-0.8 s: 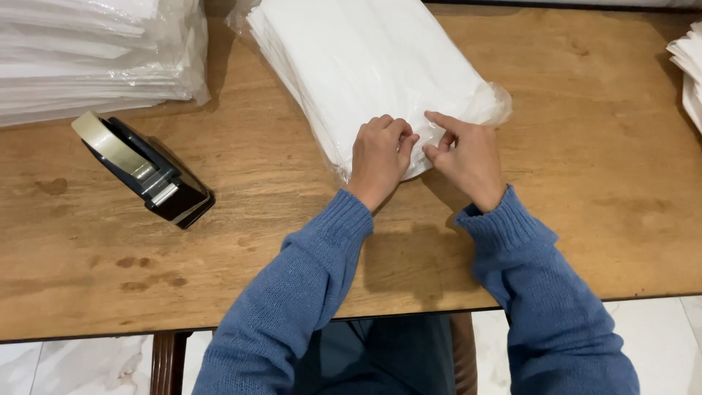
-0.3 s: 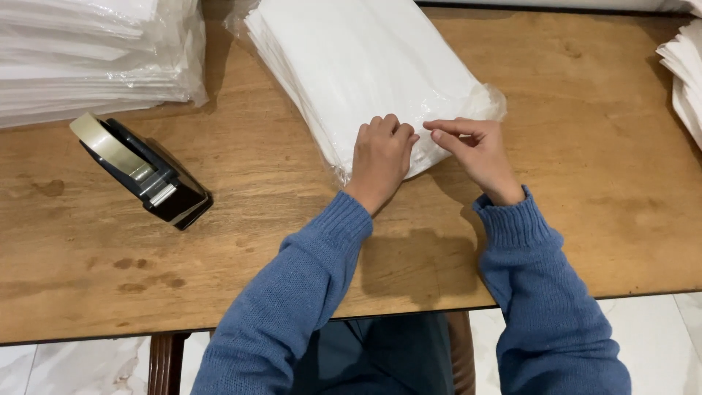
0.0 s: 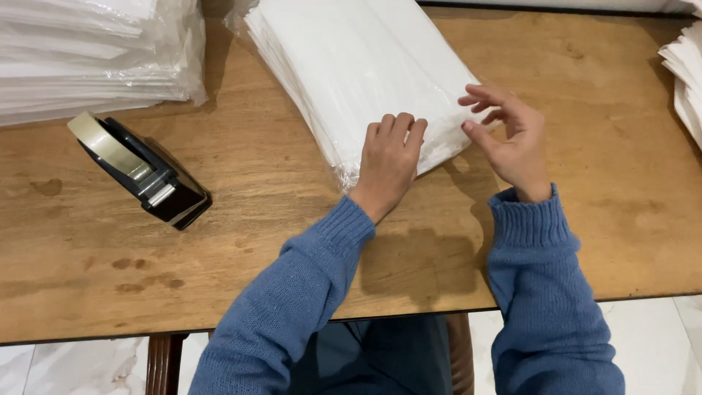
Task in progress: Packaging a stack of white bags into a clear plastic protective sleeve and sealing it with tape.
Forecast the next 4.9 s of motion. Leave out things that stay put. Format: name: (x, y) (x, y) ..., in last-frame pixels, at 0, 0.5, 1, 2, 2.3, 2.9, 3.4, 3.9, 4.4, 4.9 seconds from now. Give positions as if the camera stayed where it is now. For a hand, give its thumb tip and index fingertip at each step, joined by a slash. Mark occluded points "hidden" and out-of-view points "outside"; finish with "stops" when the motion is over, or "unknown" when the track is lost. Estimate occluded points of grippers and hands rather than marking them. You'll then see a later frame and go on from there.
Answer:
stack of white bags in clear plastic sleeve: (364, 72) (368, 77) (364, 77) (359, 80) (356, 80) (354, 76) (352, 75) (355, 76) (344, 104) (347, 106)
left hand: (422, 136)/(422, 128) (425, 138)/(417, 141) (410, 135)/(406, 136) (391, 142)/(388, 143) (392, 140)/(387, 143) (392, 142)/(388, 143) (385, 141)/(383, 131) (387, 141)/(381, 131) (354, 167)/(344, 157) (293, 141)/(251, 126)
right hand: (459, 123)/(466, 88) (449, 133)/(453, 94) (437, 123)/(452, 85) (415, 147)/(407, 139) (412, 146)/(407, 137) (423, 133)/(436, 111) (378, 78)/(393, 42) (381, 70)/(414, 35) (396, 88)/(412, 59) (420, 130)/(456, 107)

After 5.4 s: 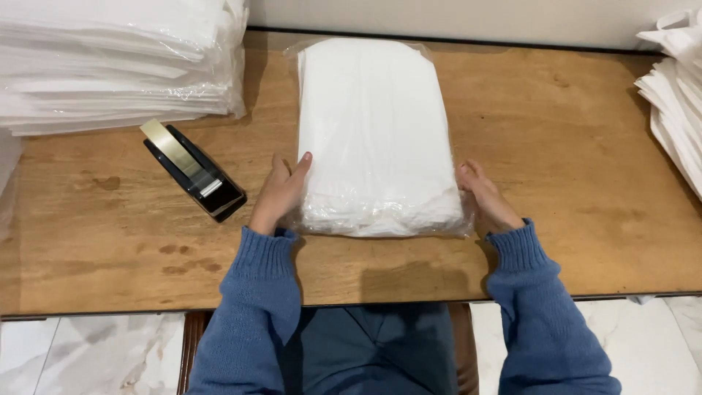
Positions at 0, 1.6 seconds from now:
stack of white bags in clear plastic sleeve: (375, 137) outside
left hand: (315, 153)/(284, 155) outside
right hand: (455, 161)/(461, 155) outside

